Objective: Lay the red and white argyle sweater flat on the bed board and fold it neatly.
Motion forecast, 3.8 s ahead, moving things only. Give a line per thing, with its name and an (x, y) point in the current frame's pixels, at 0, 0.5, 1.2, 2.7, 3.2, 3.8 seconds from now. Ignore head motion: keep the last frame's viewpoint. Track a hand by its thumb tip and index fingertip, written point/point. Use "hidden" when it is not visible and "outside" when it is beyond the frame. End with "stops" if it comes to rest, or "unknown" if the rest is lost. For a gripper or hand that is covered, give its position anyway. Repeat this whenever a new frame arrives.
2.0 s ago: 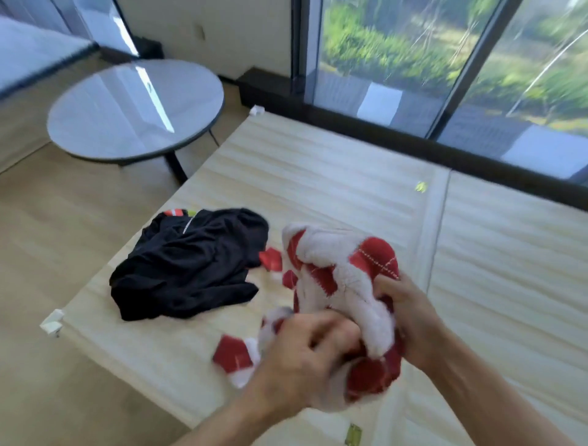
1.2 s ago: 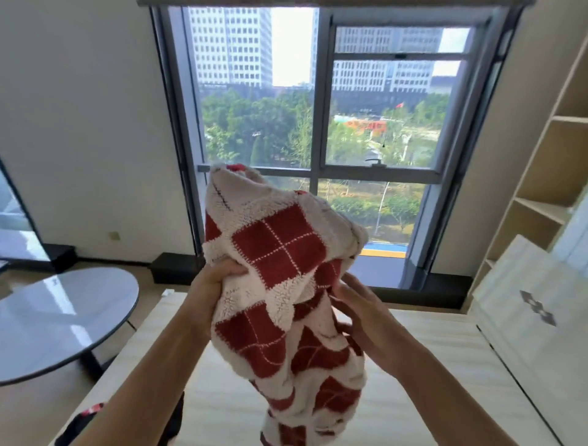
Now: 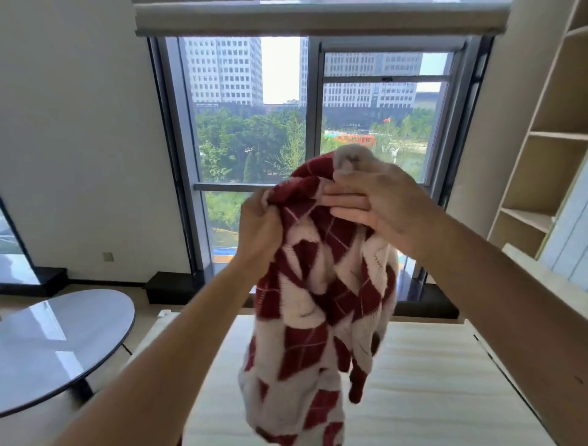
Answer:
red and white argyle sweater: (317, 290) (297, 298) (359, 295) outside outside outside
left hand: (276, 211)/(290, 197) (319, 208)/(304, 193) (242, 243)/(251, 247) outside/(291, 437) outside outside/(368, 438)
right hand: (332, 177)/(341, 160) (337, 204)/(333, 180) (457, 172)/(437, 162) outside/(341, 429) outside outside

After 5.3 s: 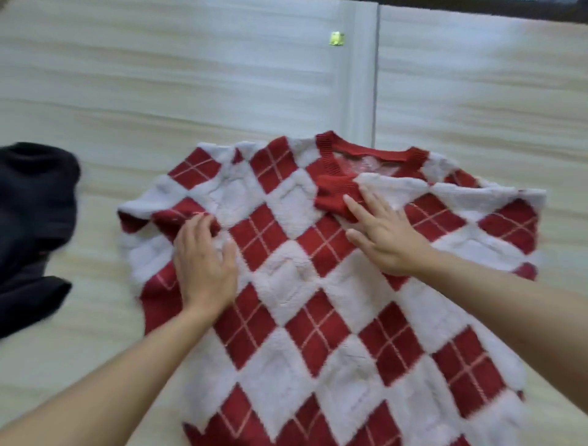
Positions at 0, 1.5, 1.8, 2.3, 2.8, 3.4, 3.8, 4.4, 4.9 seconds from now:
red and white argyle sweater: (345, 303) (334, 287) (351, 305) (361, 305) (352, 300) (385, 317) (357, 419) (352, 420) outside
left hand: (220, 238)/(205, 222) (121, 87)/(96, 64) (331, 136)/(343, 96) (359, 221)/(356, 220) (342, 206)/(318, 140) (333, 213)/(304, 200) (265, 443)/(270, 371) (244, 367)/(217, 347) outside
right hand: (346, 230)/(349, 197) (332, 239)/(354, 202) (440, 180)/(395, 177) (439, 202)/(455, 196) (419, 222)/(466, 160) (520, 267)/(583, 265) outside/(429, 440) (480, 424)/(509, 406) outside

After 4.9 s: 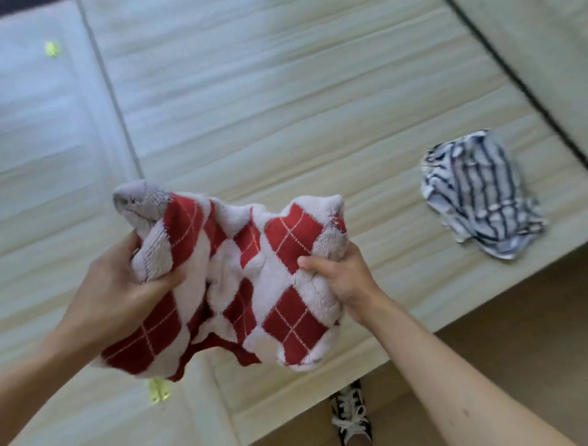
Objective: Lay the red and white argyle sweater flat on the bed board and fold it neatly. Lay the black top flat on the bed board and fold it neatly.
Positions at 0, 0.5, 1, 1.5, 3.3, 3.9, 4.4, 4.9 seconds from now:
red and white argyle sweater: (239, 280) (553, 134) (488, 171) (384, 141) stops
left hand: (194, 272)/(177, 239) (487, 45)/(471, 21) (433, 221)/(437, 188) (138, 237)/(126, 205) outside unknown
right hand: (298, 266)/(300, 249) outside (508, 232)/(548, 216) (180, 235)/(190, 183) outside unknown

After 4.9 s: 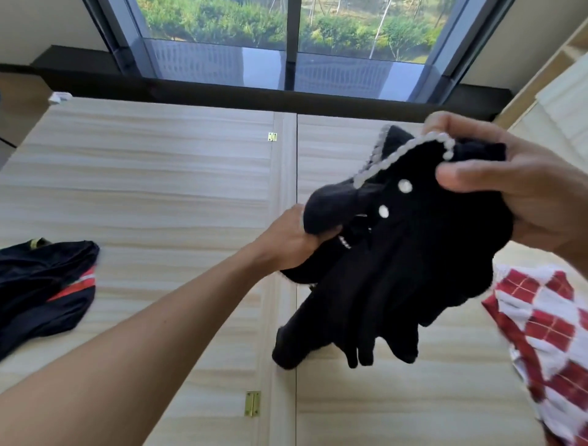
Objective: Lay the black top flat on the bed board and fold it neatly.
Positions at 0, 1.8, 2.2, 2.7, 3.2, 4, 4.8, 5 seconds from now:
black top with white-trimmed collar: (400, 253) (296, 331) (268, 330) (268, 330) (276, 319) (273, 320) (276, 327) (274, 331)
left hand: (337, 224)/(332, 221) (233, 149)/(246, 159) (250, 297)/(243, 267) (234, 362)/(220, 332) (183, 264)/(169, 268) (252, 273)/(254, 257) (250, 252)/(241, 223) (250, 238)/(251, 228)
right hand: (430, 183)/(449, 159) (391, 232)/(392, 223) (315, 288)/(338, 259) (330, 327)/(345, 299) (381, 280)/(389, 281) (315, 270)/(312, 250) (316, 264)/(318, 232) (325, 252)/(323, 240)

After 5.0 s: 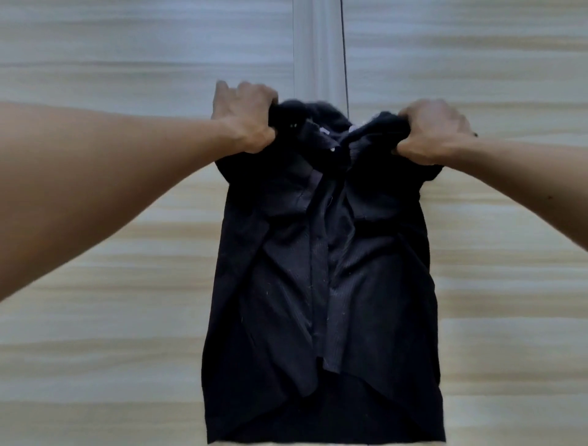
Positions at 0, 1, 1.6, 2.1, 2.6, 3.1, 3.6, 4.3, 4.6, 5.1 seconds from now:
black top with white-trimmed collar: (323, 276) (327, 302) (325, 314) (322, 319) (247, 323) (254, 317) (238, 313) (315, 303) outside outside
left hand: (273, 123)/(272, 104) (302, 338)/(292, 259) (265, 288)/(225, 264) (329, 363)/(328, 303) (168, 295)/(169, 281) (291, 214)/(283, 218) (265, 257)/(274, 212) (293, 259)/(307, 236) outside outside
right hand: (408, 144)/(403, 122) (363, 376)/(379, 308) (380, 313)/(416, 296) (389, 335)/(406, 289) (257, 342)/(270, 288) (284, 399)/(300, 391) (234, 357)/(249, 308) (358, 347)/(361, 344) outside outside

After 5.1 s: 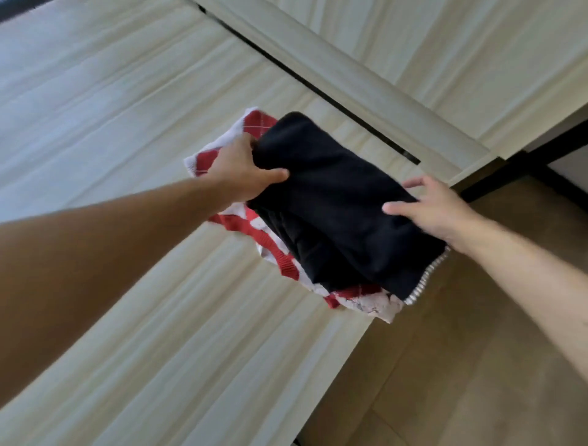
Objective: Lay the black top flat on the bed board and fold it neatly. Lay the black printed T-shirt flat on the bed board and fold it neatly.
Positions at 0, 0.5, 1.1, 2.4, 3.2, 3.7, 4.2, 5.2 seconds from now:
black top with white-trimmed collar: (340, 211) (318, 209) (318, 209) hidden hidden hidden hidden hidden
left hand: (284, 175)/(262, 154) (312, 240)/(298, 179) outside unknown
right hand: (374, 212)/(394, 187) (320, 248)/(360, 207) outside unknown

